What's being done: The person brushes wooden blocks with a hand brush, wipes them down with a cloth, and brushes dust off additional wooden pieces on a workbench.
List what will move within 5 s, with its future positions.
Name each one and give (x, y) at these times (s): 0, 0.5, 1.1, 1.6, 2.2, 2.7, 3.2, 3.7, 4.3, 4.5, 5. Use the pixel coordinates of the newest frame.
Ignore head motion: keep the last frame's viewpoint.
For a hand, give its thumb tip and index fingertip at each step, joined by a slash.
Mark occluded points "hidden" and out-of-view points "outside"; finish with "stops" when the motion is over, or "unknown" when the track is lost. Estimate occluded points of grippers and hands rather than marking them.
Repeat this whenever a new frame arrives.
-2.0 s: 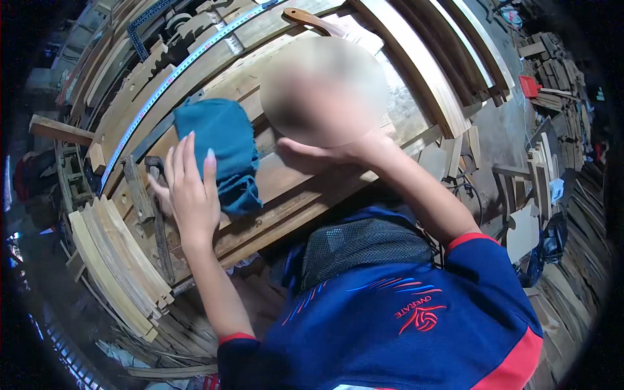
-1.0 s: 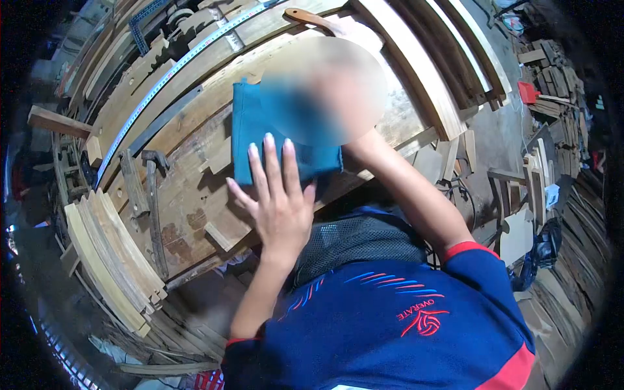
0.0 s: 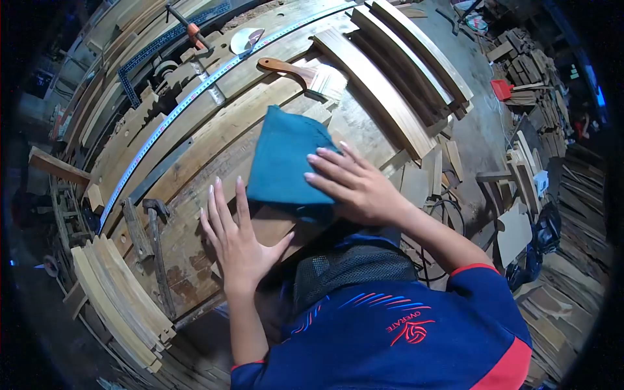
teal cloth: (291, 163) (280, 162) (276, 207) (296, 214) (344, 168) (341, 164) (318, 180) (258, 240) (202, 257) (155, 231) (241, 143)
pinkish curved wooden block: (288, 219) (278, 202) (282, 205) (284, 201) (281, 199) (279, 197) (278, 200) (286, 192) (265, 207) (269, 212) (282, 217)
left hand: (284, 234)/(237, 175) (267, 229)/(231, 177) (253, 221)/(229, 180) (267, 224)/(233, 175) (268, 228)/(233, 178) (266, 227)/(233, 177) (265, 220)/(234, 177) (306, 266)/(237, 215) (178, 264)/(173, 270) (134, 267)/(129, 266) (270, 196)/(209, 161)
right hand: (335, 201)/(309, 174) (285, 213)/(276, 163) (301, 226)/(280, 215) (312, 223)/(299, 216) (351, 184)/(346, 165) (350, 183)/(338, 159) (329, 193)/(318, 168) (258, 237)/(245, 209) (286, 186)/(257, 158) (288, 183)/(262, 163) (291, 194)/(266, 176)

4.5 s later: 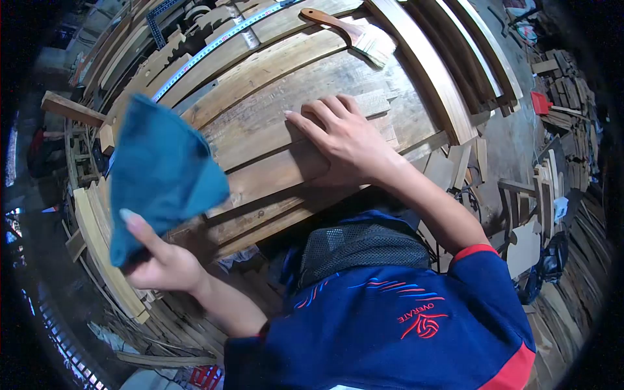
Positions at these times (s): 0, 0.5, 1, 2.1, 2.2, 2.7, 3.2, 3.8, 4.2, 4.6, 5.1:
teal cloth: (161, 174) (270, 90) stops
pinkish curved wooden block: (291, 168) (304, 175) (297, 184) (293, 195) (281, 205) (97, 282) (153, 187) (163, 163) (133, 196) (133, 209) (131, 206)
pale yellowish curved wooden block: (273, 136) (273, 136) (278, 159) (286, 175) (272, 185) (116, 272) (215, 271) (208, 274) hidden hidden hidden
left hand: (128, 212)/(124, 210) (295, 149)/(231, 99) (290, 212)/(266, 146) (259, 235)/(241, 192) (246, 253)/(221, 220) (99, 311)/(103, 305) (143, 198)/(140, 201) (151, 166)/(145, 171) (126, 198)/(116, 198) (124, 207)/(114, 207) (120, 197)/(107, 199)
right hand: (316, 139)/(291, 113) (318, 153)/(294, 128) (314, 168)/(290, 135) (336, 133)/(346, 130) (353, 113)/(360, 113) (344, 113)/(346, 110) (258, 239)/(231, 214) (251, 223)/(237, 205) (251, 222)/(246, 201) (251, 220)/(248, 200) (252, 215)/(249, 202)

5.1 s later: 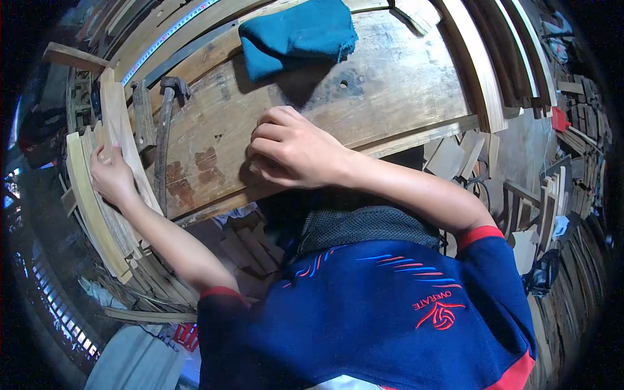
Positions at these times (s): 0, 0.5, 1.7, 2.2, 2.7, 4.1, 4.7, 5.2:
teal cloth: (296, 36) (296, 36) (296, 36) (280, 45) (313, 86) (344, 79) (337, 100) (357, 101)
striped-grain curved wooden block: (478, 57) (478, 57) (462, 33) (435, 33) (349, 96) (349, 96) (349, 96) (336, 97)
left hand: (114, 144)/(101, 146) (118, 150)/(98, 148) (147, 116)/(124, 113) (255, 85)/(243, 69) (266, 133)/(297, 76) (332, 121)/(322, 74) (344, 159)/(327, 67) (299, 129)/(297, 81)
right hand: (260, 168)/(258, 153) (331, 134)/(326, 103) (466, 79)/(485, 54) (464, 117)/(481, 81) (499, 81)/(536, 12) unknown

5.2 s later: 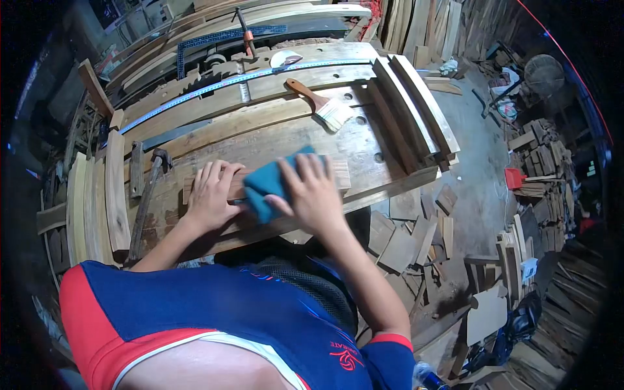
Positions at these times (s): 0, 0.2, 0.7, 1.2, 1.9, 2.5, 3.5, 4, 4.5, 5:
teal cloth: (278, 183) (296, 180) (288, 174) (254, 173) (276, 168) (245, 166) (255, 164) stops
left hand: (240, 204)/(240, 168) (242, 203)/(240, 166) (280, 202)/(277, 148) (245, 192)/(240, 159) (260, 184)/(253, 155) (238, 182)/(229, 155) (249, 181)/(240, 152) (250, 185)/(238, 155) stops
right hand: (270, 193)/(286, 157) (282, 184)/(303, 155) (265, 189)/(284, 151) (300, 199)/(307, 156) (298, 196)/(306, 158) (296, 194)/(306, 156) (296, 194)/(303, 154) (314, 191)/(328, 104) (350, 145)/(362, 88) (404, 149)/(420, 66)

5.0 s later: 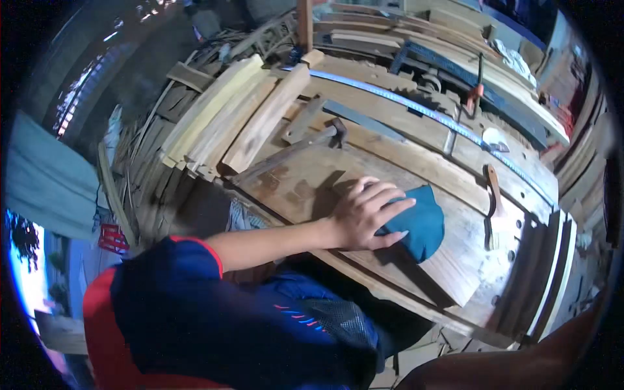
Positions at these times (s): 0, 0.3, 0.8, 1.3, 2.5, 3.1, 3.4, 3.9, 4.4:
teal cloth: (414, 222) (416, 218) (380, 213) (422, 244) (432, 236) (405, 217) (448, 251) (412, 218) (397, 224)
striped-grain curved wooden block: (409, 239) (410, 233) (407, 242) (389, 234) (399, 209) (406, 226) (403, 228) (377, 198) (415, 221)
left hand: (402, 236)/(411, 200) (401, 233)/(410, 200) (364, 226)/(371, 195) (378, 235)/(399, 210) (372, 189)/(368, 189) (373, 177)/(370, 177) (383, 182)/(379, 183) (379, 181)/(379, 176) (286, 259)/(288, 243)

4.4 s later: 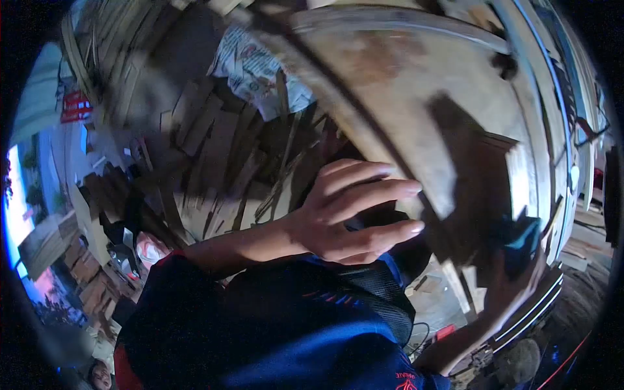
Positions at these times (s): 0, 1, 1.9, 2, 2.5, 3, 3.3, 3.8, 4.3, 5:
teal cloth: (519, 242) hidden hidden hidden hidden hidden (518, 252) (518, 252) (518, 252) (504, 317)
pale yellowish curved wooden block: hidden (285, 98) (285, 98) (285, 98) (287, 100) (271, 93) (268, 93) (221, 122) (268, 172) (546, 199)
striped-grain curved wooden block: (502, 205) hidden hidden hidden hidden hidden hidden (505, 228) stops
left hand: (387, 233)/(414, 222) (288, 130)/(285, 129) (308, 132)/(298, 129) (307, 132)/(297, 128) (305, 137)/(299, 134) (282, 102)/(277, 96) (273, 93)/(268, 85) (217, 126)/(208, 119) unknown
right hand: (502, 249)/(540, 234) (340, 101)/(346, 41) (358, 95)/(354, 37) (362, 95)/(356, 38) (365, 92)/(352, 34) (374, 108)/(360, 42) (366, 106)/(343, 38) (284, 168)/(301, 91) (386, 375)/(443, 336) (544, 234)/(555, 226)

